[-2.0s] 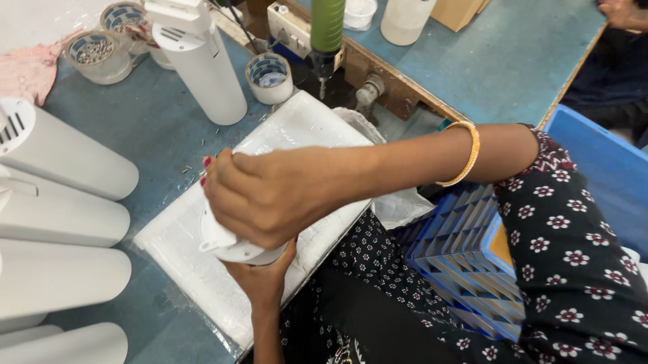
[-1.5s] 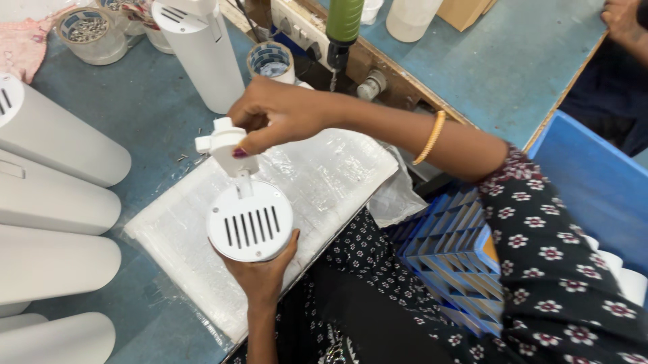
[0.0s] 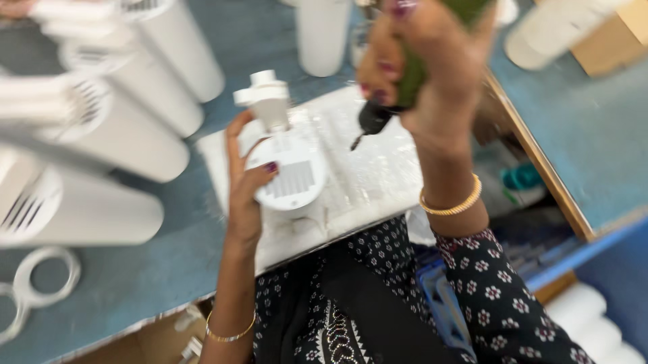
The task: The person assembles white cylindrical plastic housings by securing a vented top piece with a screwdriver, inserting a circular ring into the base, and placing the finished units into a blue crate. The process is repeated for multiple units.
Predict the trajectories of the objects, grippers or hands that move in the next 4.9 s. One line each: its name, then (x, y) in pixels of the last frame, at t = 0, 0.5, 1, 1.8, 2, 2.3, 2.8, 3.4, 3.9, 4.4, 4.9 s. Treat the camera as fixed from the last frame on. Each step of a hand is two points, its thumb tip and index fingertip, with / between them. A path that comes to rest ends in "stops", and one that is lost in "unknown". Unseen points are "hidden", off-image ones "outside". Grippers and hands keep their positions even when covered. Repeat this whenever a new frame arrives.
white cylindrical housing: (294, 187) (308, 183) (311, 181) (309, 179) (309, 180) (312, 181) (312, 184) (312, 183) (301, 194) (306, 183) (304, 187)
white vented cap with track adapter: (280, 152) (308, 140) (313, 139) (318, 145) (317, 145) (321, 147) (321, 149) (321, 149) (306, 168) (311, 151) (302, 134)
green electric screwdriver: (415, 66) (381, 15) (389, 35) outside outside outside outside outside (284, 33) (274, 7) (368, 67)
left hand: (270, 178)/(251, 111) (296, 159)/(274, 99) (305, 159)/(280, 99) (303, 147)/(281, 93) (308, 147)/(282, 94) (310, 150)/(286, 96) (309, 153)/(284, 97) (310, 152)/(283, 98) (292, 161)/(264, 106) (294, 155)/(274, 101) (297, 154)/(276, 98)
right hand: (422, 11)/(407, 11) (356, 7)/outside (365, 21)/(374, 11) (252, 10)/outside (243, 14)/outside (250, 20)/(265, 17) (256, 17)/(272, 20) (256, 5)/(271, 9) (218, 56)/(241, 72) (229, 15)/(243, 20) (321, 86)/(337, 61)

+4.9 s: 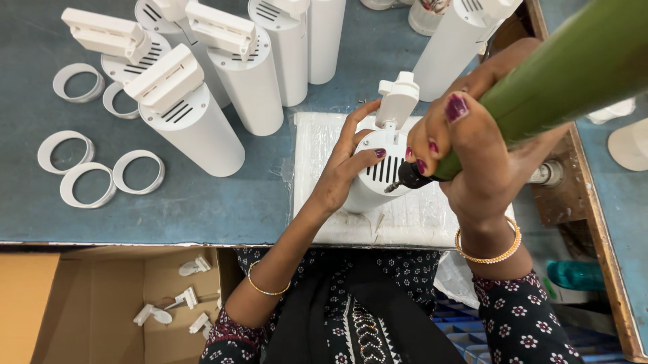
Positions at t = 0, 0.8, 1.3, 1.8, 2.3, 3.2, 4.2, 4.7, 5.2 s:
white vented cap with track adapter: (389, 142) (389, 137) (384, 141) (385, 139) (385, 138) (386, 132) (391, 134) (392, 132) (391, 124)
green electric screwdriver: (526, 96) (509, 77) (510, 77) (497, 72) (502, 61) (517, 53) (563, 22) outside (560, 18)
left hand: (379, 156)/(377, 102) (383, 148)/(376, 103) (365, 139)/(369, 128) (364, 134)/(373, 119) (357, 127)/(365, 127) (370, 92)/(349, 111) (430, 74)/(416, 96) (425, 66)/(416, 91) (422, 63)/(414, 87)
right hand: (462, 100)/(484, 84) (433, 99)/(448, 93) (429, 95)/(447, 100) (433, 89)/(444, 91) (443, 84)/(451, 79) (451, 86)/(454, 90) (506, 31)/(505, 42) (491, 18)/(494, 22) (485, 55)/(489, 58)

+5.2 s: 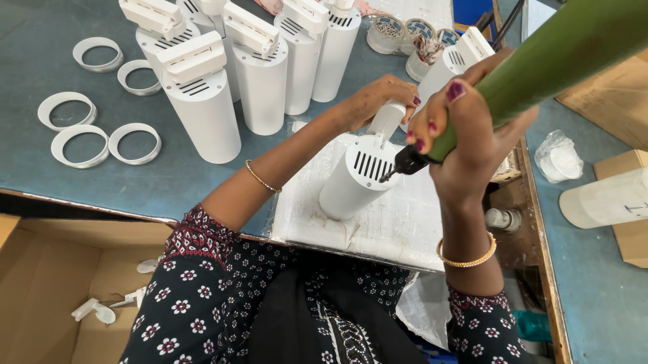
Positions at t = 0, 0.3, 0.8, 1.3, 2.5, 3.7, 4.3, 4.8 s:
white vented cap with track adapter: (378, 148) (376, 146) (380, 147) (380, 146) (377, 145) (365, 120) (364, 150) (357, 147)
green electric screwdriver: (521, 81) (504, 84) (492, 74) (520, 53) (496, 60) (594, 140) stops
left hand: (411, 100)/(402, 119) (412, 99)/(410, 111) (412, 98)/(421, 109) (414, 98)/(400, 117) (411, 102)/(406, 118) (368, 93)/(372, 101) (362, 119)/(361, 140) (328, 130)/(350, 158)
right hand: (459, 87)/(462, 92) (440, 95)/(446, 98) (439, 79)/(442, 88) (481, 42)/(489, 48) (467, 55)/(474, 53) (416, 100)/(381, 102) (399, 126)/(387, 128) (399, 119)/(380, 117)

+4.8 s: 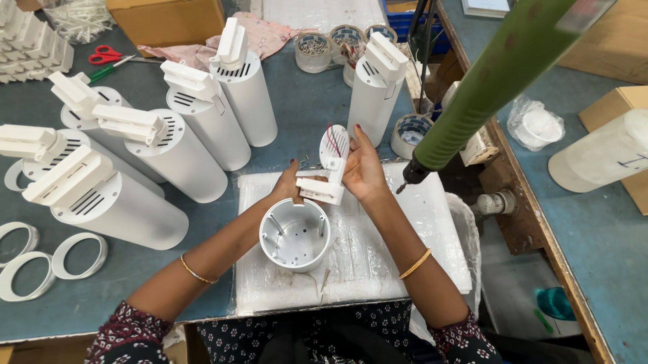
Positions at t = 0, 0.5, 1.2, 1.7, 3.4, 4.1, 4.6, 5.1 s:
white cylindrical housing: (296, 236) (296, 236) (296, 236) (296, 236) (296, 236) (296, 236) (312, 233) (308, 217)
white vented cap with track adapter: (328, 168) (323, 163) (315, 158) (345, 137) (133, 314) (189, 355) (164, 332) (164, 332)
left hand: (296, 157)/(327, 178) (304, 164)/(313, 179) (296, 158)/(303, 175) (288, 126)/(316, 136) (109, 349)/(102, 334) (165, 360)/outside (146, 346)/(147, 345) (342, 288)/(307, 216)
right hand: (358, 129)/(338, 133) (342, 143)/(334, 143) (344, 140)/(334, 146) (368, 130)/(359, 124) unknown

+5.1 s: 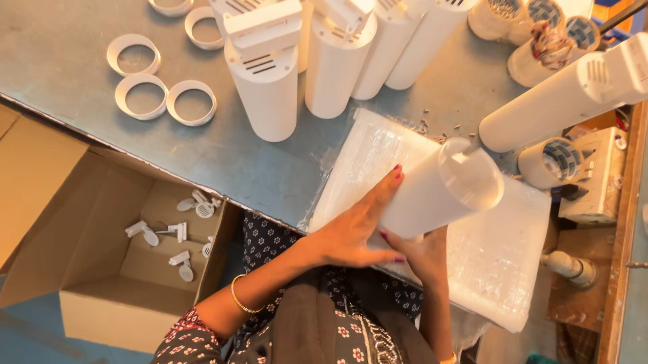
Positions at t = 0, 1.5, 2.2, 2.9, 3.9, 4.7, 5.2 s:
white cylindrical housing: (437, 192) (428, 216) (419, 211) (418, 210) (412, 214) (415, 215) (417, 211)
white plastic ring: hidden (426, 213) (414, 206) (412, 207) (422, 205) (424, 200) (428, 197)
left hand: (402, 263)/(407, 183) (411, 189)/(407, 191) (411, 179)/(407, 173) (396, 198)/(409, 178) (417, 184)/(403, 172) (415, 199)/(409, 172) (418, 176)/(417, 168)
right hand: (391, 231)/(410, 205) (456, 215)/(452, 222) (441, 200)/(442, 206) (446, 196)/(445, 226) (438, 178)/(464, 206) (444, 170)/(470, 205) (460, 191)/(464, 198)

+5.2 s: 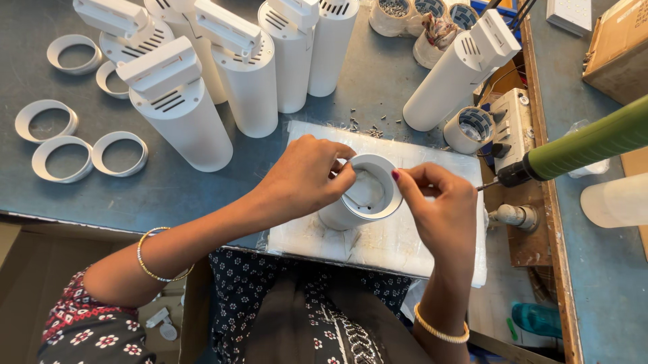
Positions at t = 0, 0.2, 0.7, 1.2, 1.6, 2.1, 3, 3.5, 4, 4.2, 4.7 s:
white cylindrical housing: (352, 200) (357, 199) (355, 201) (358, 198) (378, 195) (393, 172) (392, 173) (393, 177) (382, 186) (375, 188) (372, 193)
white plastic ring: (371, 186) (371, 187) (376, 190) (381, 185) (401, 172) (426, 150) (425, 149) (426, 153) (406, 161) (402, 167) (393, 171)
left hand: (355, 169)/(355, 161) (352, 188)/(351, 161) (355, 171)/(355, 166) (376, 157)/(360, 159) (383, 187)/(372, 163) (398, 133)/(394, 132) (394, 146)/(391, 138) (403, 134)/(394, 134) (396, 170)/(389, 116) (396, 148)/(378, 137) (372, 179)/(365, 161)
right hand: (396, 173)/(403, 179) (379, 156)/(411, 181) (400, 182)/(404, 182) (396, 176)/(410, 179) (418, 148)/(442, 173) (438, 128)/(453, 147) (441, 121)/(452, 133) (448, 147)/(449, 150) (425, 135)/(434, 156) (425, 168)/(429, 163) (405, 139)/(423, 168)

